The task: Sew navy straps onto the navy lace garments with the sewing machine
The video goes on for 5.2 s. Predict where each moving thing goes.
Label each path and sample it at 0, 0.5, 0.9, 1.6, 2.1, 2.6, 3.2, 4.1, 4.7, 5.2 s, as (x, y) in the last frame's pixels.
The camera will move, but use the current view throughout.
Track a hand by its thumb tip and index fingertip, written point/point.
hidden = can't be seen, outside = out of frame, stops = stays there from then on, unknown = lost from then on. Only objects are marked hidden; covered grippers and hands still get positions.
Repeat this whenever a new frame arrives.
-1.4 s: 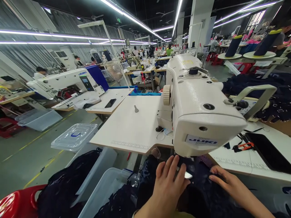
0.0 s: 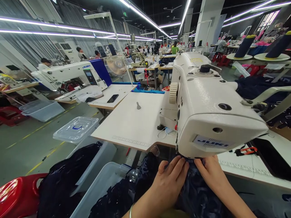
navy lace garment: (195, 193) (194, 189) (195, 184) (193, 182) (200, 186) (199, 193) (199, 195) (199, 191) (204, 189) (207, 189)
bunch of navy straps: hidden hidden (230, 141) (234, 158) stops
navy strap: hidden hidden hidden (235, 156) (225, 162) (205, 160) (196, 159) (191, 161) hidden hidden
left hand: (182, 178)/(188, 165) (180, 176)/(186, 164) (176, 172)/(187, 162) (184, 179)/(184, 174) (193, 189)/(188, 166) (188, 182)/(191, 177) (188, 185)/(195, 178) (190, 182)/(196, 174) (193, 179)/(193, 165) (196, 177)/(195, 164)
right hand: (195, 156)/(197, 162) (195, 155)/(195, 158) (220, 137)/(220, 138) (231, 146)/(235, 152) (236, 155)/(227, 154) (210, 151)/(209, 165) (194, 157)/(192, 157) (194, 158)/(192, 155) (193, 151)/(190, 153) (187, 149)/(186, 152)

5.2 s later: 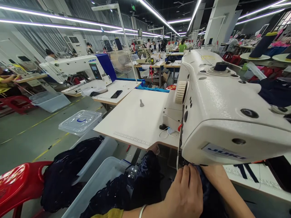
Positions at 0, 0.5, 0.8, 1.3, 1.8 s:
right hand: (190, 153)/(189, 155) (191, 153)/(191, 157) (192, 153)/(192, 157) (194, 155)/(189, 156) (197, 155)/(190, 153)

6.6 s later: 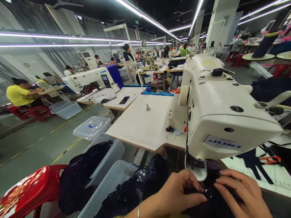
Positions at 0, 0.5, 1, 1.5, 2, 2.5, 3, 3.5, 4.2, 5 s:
navy lace garment: (210, 199) (211, 209) (209, 209) (211, 212) (212, 212) (208, 203) (211, 199) (206, 201) (207, 205) (207, 204)
navy strap: (207, 191) (219, 182) (227, 187) (231, 199) (232, 202) (208, 167) (208, 167) (216, 172) (228, 193) (212, 169)
left hand: (210, 204)/(198, 193) (212, 195)/(203, 191) (209, 194)/(210, 188) (209, 195)/(213, 189) (209, 196)/(211, 189) (200, 189)/(205, 180) (194, 185)/(205, 181) (211, 186)/(205, 172) (208, 186)/(206, 183) (200, 191)/(206, 182)

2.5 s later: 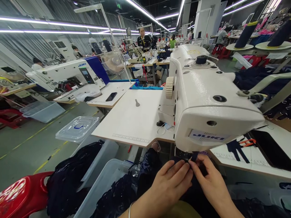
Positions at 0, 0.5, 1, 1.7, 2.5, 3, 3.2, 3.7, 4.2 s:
navy lace garment: (195, 191) (197, 187) (192, 190) (194, 194) (193, 192) (196, 187) (197, 186) (199, 185) (200, 183)
navy strap: (195, 157) (194, 157) (201, 162) (211, 180) (198, 158) hidden hidden hidden hidden
left hand: (187, 180)/(192, 171) (182, 177)/(192, 171) (197, 177)/(191, 163) (194, 176)/(192, 173) (187, 181)/(192, 171) (184, 173)/(192, 165) (186, 173)/(191, 164) (187, 168)/(189, 157) (188, 169)/(189, 156)
right hand: (191, 160)/(193, 161) (196, 154)/(195, 158) (196, 170)/(193, 170) (198, 178)/(198, 182) (191, 162)/(192, 161) (192, 148)/(190, 150) (191, 148)/(189, 154) (191, 144)/(187, 147) (192, 144)/(188, 146)

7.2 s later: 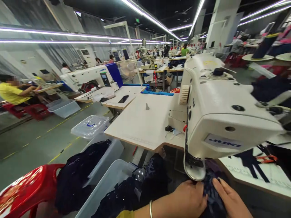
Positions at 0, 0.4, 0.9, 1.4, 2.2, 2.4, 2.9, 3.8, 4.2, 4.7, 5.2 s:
navy lace garment: (211, 195) (209, 197) (198, 192) (206, 192) (207, 188) (207, 188) (204, 187) (205, 189) (206, 189) (207, 189) (203, 180)
left hand: (208, 204)/(203, 193) outside/(206, 180) (190, 169)/(197, 165) (194, 175)/(199, 165) (194, 172)/(198, 162) (196, 175)/(198, 162) (193, 171)/(195, 161) (198, 182)/(202, 167) (198, 179)/(200, 165) (198, 180)/(200, 166) (194, 173)/(196, 163)
right hand: (212, 180)/(207, 183) (212, 193)/(204, 192) (200, 167)/(199, 165) (204, 155)/(208, 163) (205, 155)/(199, 156) (204, 156)/(200, 160) (203, 157)/(212, 170) (204, 159)/(202, 156) (204, 157)/(203, 157) (204, 158)/(202, 157) (206, 153)/(201, 154)

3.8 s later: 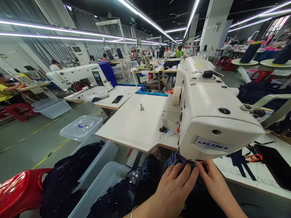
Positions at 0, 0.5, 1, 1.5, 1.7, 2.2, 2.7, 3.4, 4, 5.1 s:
navy lace garment: (196, 191) (197, 190) (198, 191) (194, 181) (192, 177) (202, 181) (202, 187) (202, 199) (195, 198) (195, 197)
navy strap: hidden hidden hidden hidden hidden hidden hidden (218, 162) (200, 164) (201, 164)
left hand: (189, 183)/(193, 168) (189, 181)/(191, 167) (189, 181)/(192, 167) (185, 175)/(188, 165) (183, 173)/(188, 165) (195, 188)/(191, 168) unknown
right hand: (196, 161)/(194, 157) (196, 158)/(195, 158) (196, 159)/(194, 158) (197, 154)/(193, 155) (194, 158)/(188, 161) (215, 166)/(206, 167) (233, 165)/(228, 167) (214, 163)/(209, 166) (196, 162)/(198, 164) (198, 160)/(196, 162)

